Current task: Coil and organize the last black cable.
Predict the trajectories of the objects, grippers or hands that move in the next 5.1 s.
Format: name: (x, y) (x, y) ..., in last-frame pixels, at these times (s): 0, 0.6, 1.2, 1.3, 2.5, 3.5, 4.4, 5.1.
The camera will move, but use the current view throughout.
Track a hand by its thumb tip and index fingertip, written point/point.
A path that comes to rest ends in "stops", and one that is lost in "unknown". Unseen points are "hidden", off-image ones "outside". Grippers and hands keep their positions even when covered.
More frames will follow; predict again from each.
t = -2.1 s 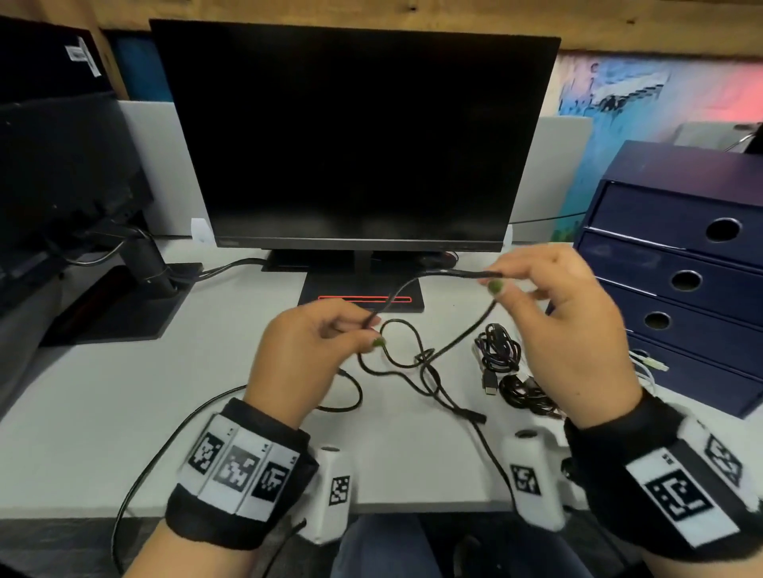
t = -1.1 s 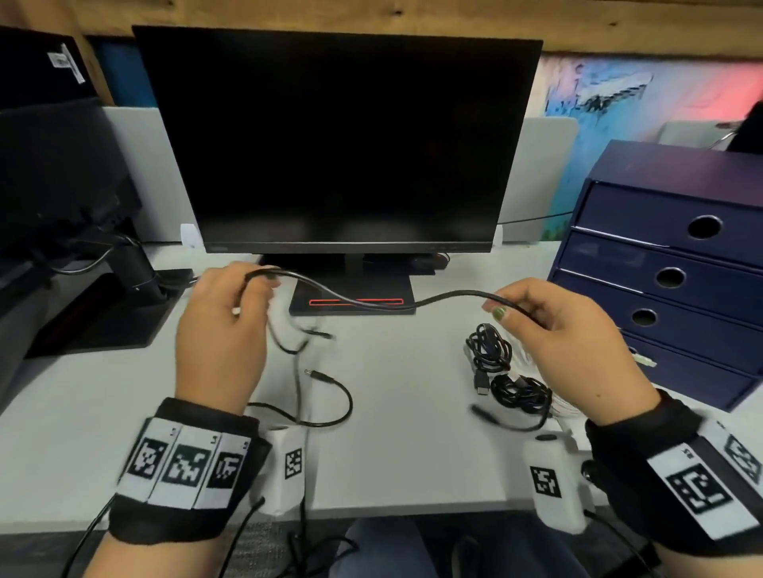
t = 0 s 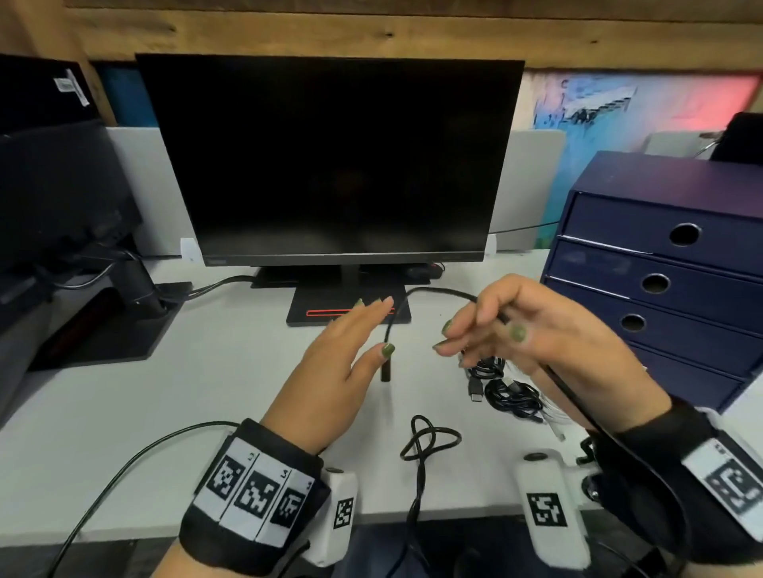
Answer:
long black cable: (447, 292) (423, 286) (347, 364) (353, 367) (355, 349) (423, 370) (406, 352) (336, 308)
left hand: (390, 342)/(402, 292) (364, 311)/(417, 301) (314, 292)/(336, 264) (338, 305)/(361, 282) (334, 297)/(359, 261) (388, 317)/(406, 352) (413, 366)/(387, 377) (344, 319)/(341, 333)
right hand: (505, 317)/(477, 320) (465, 315)/(441, 290) (384, 422)/(349, 392) (389, 405)/(353, 389) (353, 424)/(337, 415) (407, 311)/(383, 283) (452, 334)/(420, 385) (410, 403)/(381, 403)

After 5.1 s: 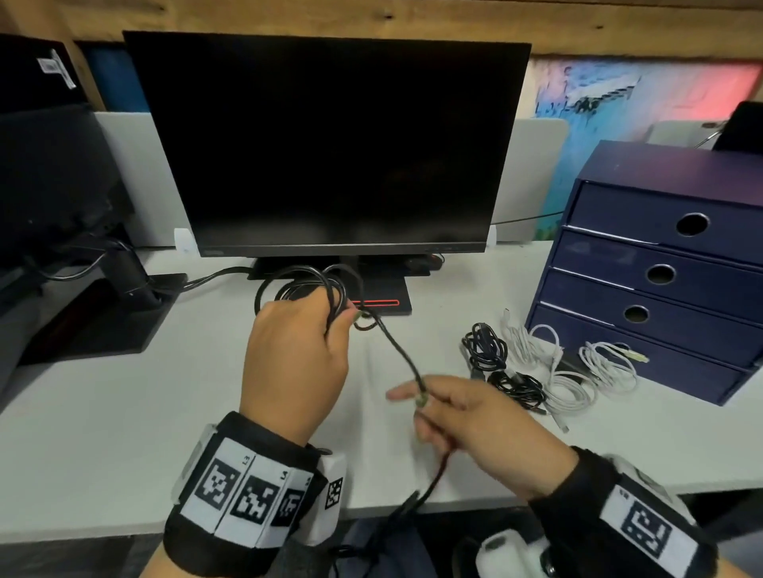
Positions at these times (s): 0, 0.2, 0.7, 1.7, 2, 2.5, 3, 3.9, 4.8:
long black cable: (340, 298) (355, 316) (398, 338) (360, 325) (313, 310) (327, 278) (363, 306) (419, 352) (345, 267)
left hand: (349, 309)/(346, 323) (359, 322)/(357, 333) (412, 342)/(409, 348) (375, 303)/(361, 331) (250, 267)/(250, 294) (244, 250)/(247, 283) (378, 299)/(373, 322) (437, 376)/(420, 390) (304, 261)/(323, 283)
right hand: (416, 396)/(387, 396) (460, 316)/(441, 311) (423, 345)/(398, 355) (382, 407)/(379, 402) (460, 421)/(435, 427) (554, 384)/(495, 362) (427, 391)/(406, 377) (509, 320)/(480, 313) (506, 351)/(486, 335)

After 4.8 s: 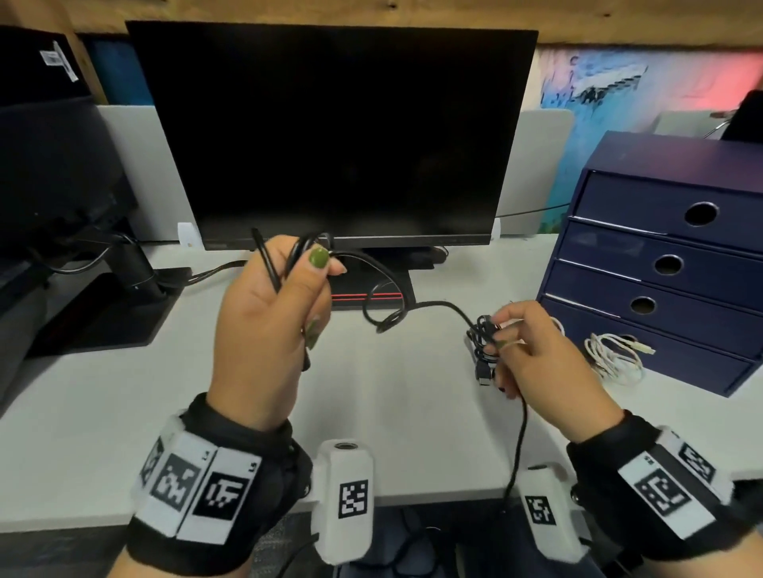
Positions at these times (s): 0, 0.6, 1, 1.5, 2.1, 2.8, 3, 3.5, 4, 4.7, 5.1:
long black cable: (352, 257) (420, 315) (415, 324) (380, 292) (364, 279) (369, 304) (370, 286) (352, 265) (410, 315) (383, 295) (430, 329)
left hand: (312, 250)/(331, 271) (426, 332)/(437, 341) (421, 335)/(415, 352) (312, 312)/(308, 316) (378, 281)/(364, 313) (391, 293)/(377, 325) (349, 278)/(336, 308) (327, 265)/(342, 293) (375, 271)/(402, 294) (409, 310)/(423, 265) (447, 336)/(451, 352)
right hand: (512, 342)/(492, 326) (465, 310)/(449, 315) (464, 310)/(440, 317) (581, 260)/(559, 260) (470, 311)/(469, 248) (444, 338)/(444, 247) (523, 323)/(452, 275) (516, 333)/(488, 338) (456, 338)/(439, 337) (403, 429)/(374, 369) (479, 292)/(492, 265)

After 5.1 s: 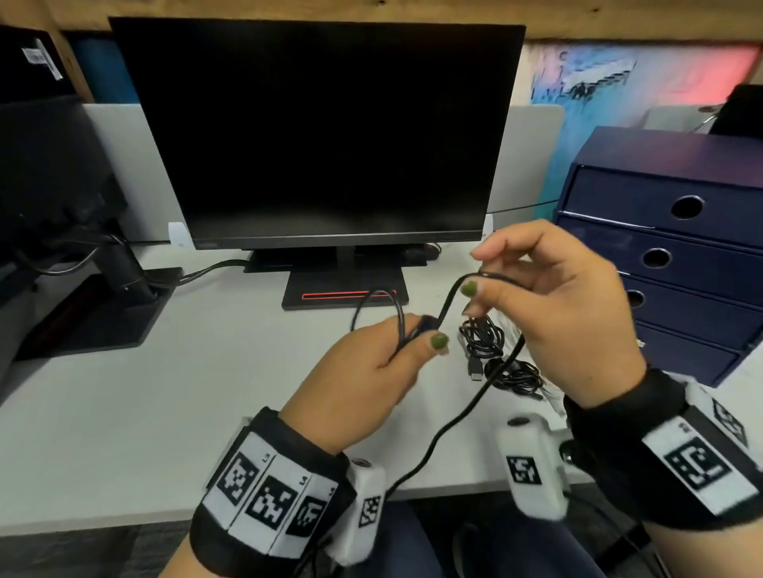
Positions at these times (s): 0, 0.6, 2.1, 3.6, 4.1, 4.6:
long black cable: (417, 325) (356, 313) (382, 315) (409, 330) (308, 225) (332, 146)
left hand: (435, 331)/(440, 348) (364, 259)/(395, 284) (413, 330)/(402, 340) (381, 287)/(430, 342) (200, 214)/(271, 221) (217, 185)/(305, 225)
right hand: (466, 287)/(477, 260) (358, 432)/(321, 421) (410, 379)/(422, 386) (456, 386)/(420, 379) (550, 425)/(489, 418) (620, 256)/(576, 222)

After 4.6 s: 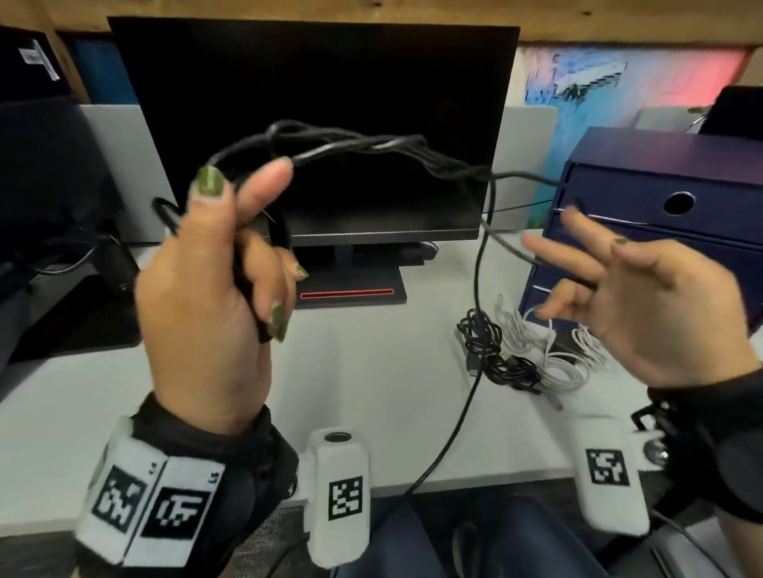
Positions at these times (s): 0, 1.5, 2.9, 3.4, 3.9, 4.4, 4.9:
long black cable: (334, 141) (372, 246) (396, 312) (373, 306) (386, 297) (353, 270) (323, 308)
left hand: (223, 176)/(308, 218) (312, 239)/(366, 270) (429, 319)/(396, 363) (392, 307)/(374, 355) (406, 300)/(428, 335) (251, 270)/(279, 280) (221, 267)/(244, 275)
right hand: (615, 249)/(572, 217) (470, 376)/(462, 389) (447, 384)/(440, 402) (432, 393)/(420, 393) (441, 368)/(456, 301) (535, 327)/(529, 274) (507, 367)/(481, 333)

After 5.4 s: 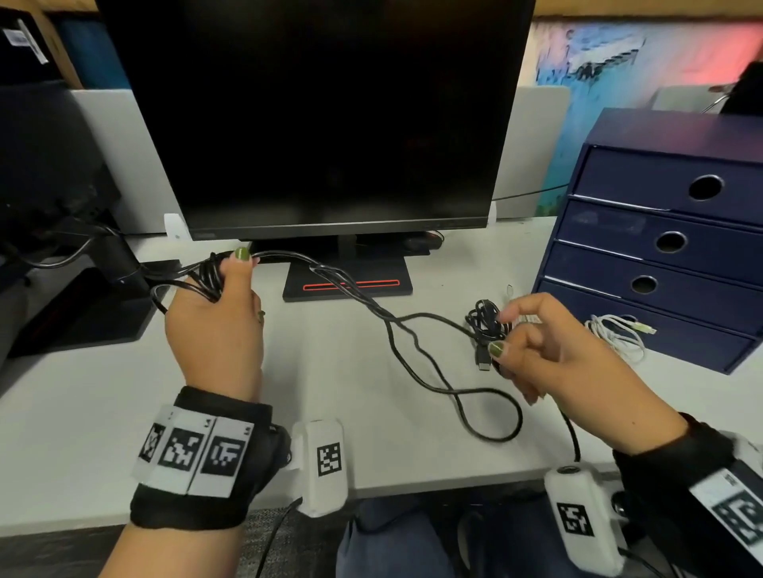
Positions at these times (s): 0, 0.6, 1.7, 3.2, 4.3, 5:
long black cable: (334, 277) (325, 274) (251, 246) (365, 293) (337, 277) (427, 357)
left hand: (239, 252)/(257, 280) (327, 268)/(356, 310) (231, 278)/(245, 286) (400, 304)/(415, 263) (378, 272)/(394, 248) (463, 374)/(456, 411)
right hand: (487, 351)/(497, 331) (446, 365)/(431, 334) (553, 310)/(539, 277) (373, 411)/(368, 409) (386, 446)/(358, 443) (449, 325)/(424, 317)

